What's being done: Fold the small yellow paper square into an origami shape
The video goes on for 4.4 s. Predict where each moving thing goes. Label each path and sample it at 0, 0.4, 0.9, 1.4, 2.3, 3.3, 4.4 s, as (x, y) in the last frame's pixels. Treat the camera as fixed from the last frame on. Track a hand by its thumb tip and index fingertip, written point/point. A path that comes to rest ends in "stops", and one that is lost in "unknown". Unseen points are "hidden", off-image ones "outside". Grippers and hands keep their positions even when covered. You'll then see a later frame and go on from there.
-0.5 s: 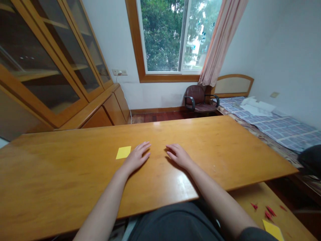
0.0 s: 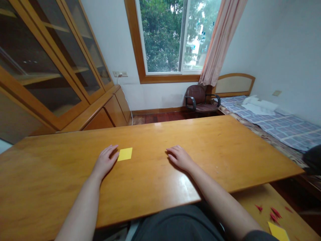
small yellow origami paper: (125, 154) (128, 154) (148, 156) (159, 150) (159, 152) (158, 150) (161, 149)
left hand: (119, 153)/(118, 147) (125, 158)/(125, 150) (146, 160)/(146, 149) (159, 154)/(156, 143) (157, 157)/(157, 150) (149, 150)/(152, 150) (158, 156)/(157, 150)
right hand: (169, 156)/(166, 151) (169, 156)/(166, 152) (168, 156)/(165, 151) (164, 159)/(163, 146) (164, 157)/(163, 148) (169, 148)/(165, 144) (164, 155)/(163, 154)

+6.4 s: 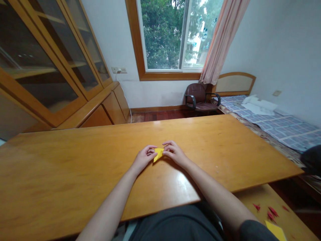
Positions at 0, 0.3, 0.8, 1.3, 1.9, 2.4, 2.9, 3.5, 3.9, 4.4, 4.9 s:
small yellow origami paper: (159, 154) (159, 157) (160, 159) (161, 160) (161, 162) (158, 152) (159, 149) (160, 150) (160, 152) (158, 149) (157, 148)
left hand: (158, 154)/(156, 149) (158, 155)/(159, 150) (158, 154)/(160, 154) (158, 156)/(159, 154) (160, 157)/(159, 159) (155, 151)/(154, 153) (155, 150)/(154, 152) (155, 151)/(154, 151) (157, 154)/(156, 155) stops
right hand: (163, 152)/(163, 153) (162, 154)/(163, 155) (162, 154)/(163, 155) (162, 155)/(164, 156) (161, 156)/(163, 157) (165, 148)/(164, 146) (158, 148)/(160, 150) (160, 148)/(162, 151) (158, 150)/(162, 152) (158, 151)/(158, 150) (159, 151)/(158, 151)

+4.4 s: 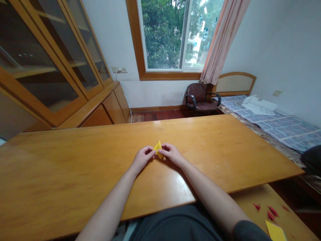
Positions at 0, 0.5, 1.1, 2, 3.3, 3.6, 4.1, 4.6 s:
small yellow origami paper: (159, 149) (158, 148) (159, 149) (158, 156) (156, 153) (157, 154) stops

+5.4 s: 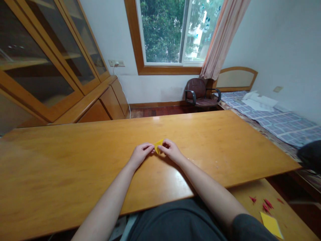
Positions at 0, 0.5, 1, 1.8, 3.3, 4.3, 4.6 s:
right hand: (157, 147)/(161, 149) (158, 147)/(160, 149) (158, 146)/(162, 149) (158, 146)/(161, 148) (158, 147)/(161, 149) (161, 142)/(163, 146) (163, 141)/(164, 144)

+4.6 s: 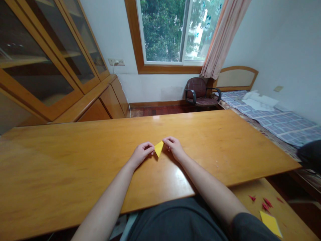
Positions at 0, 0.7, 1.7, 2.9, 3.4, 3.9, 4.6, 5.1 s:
small yellow origami paper: (159, 149) (159, 147) (159, 147) (159, 148) (158, 146) (158, 145) (156, 143) (156, 142)
right hand: (163, 140)/(165, 143) (160, 142)/(162, 147) (161, 142)/(163, 146) (160, 142)/(162, 146) stops

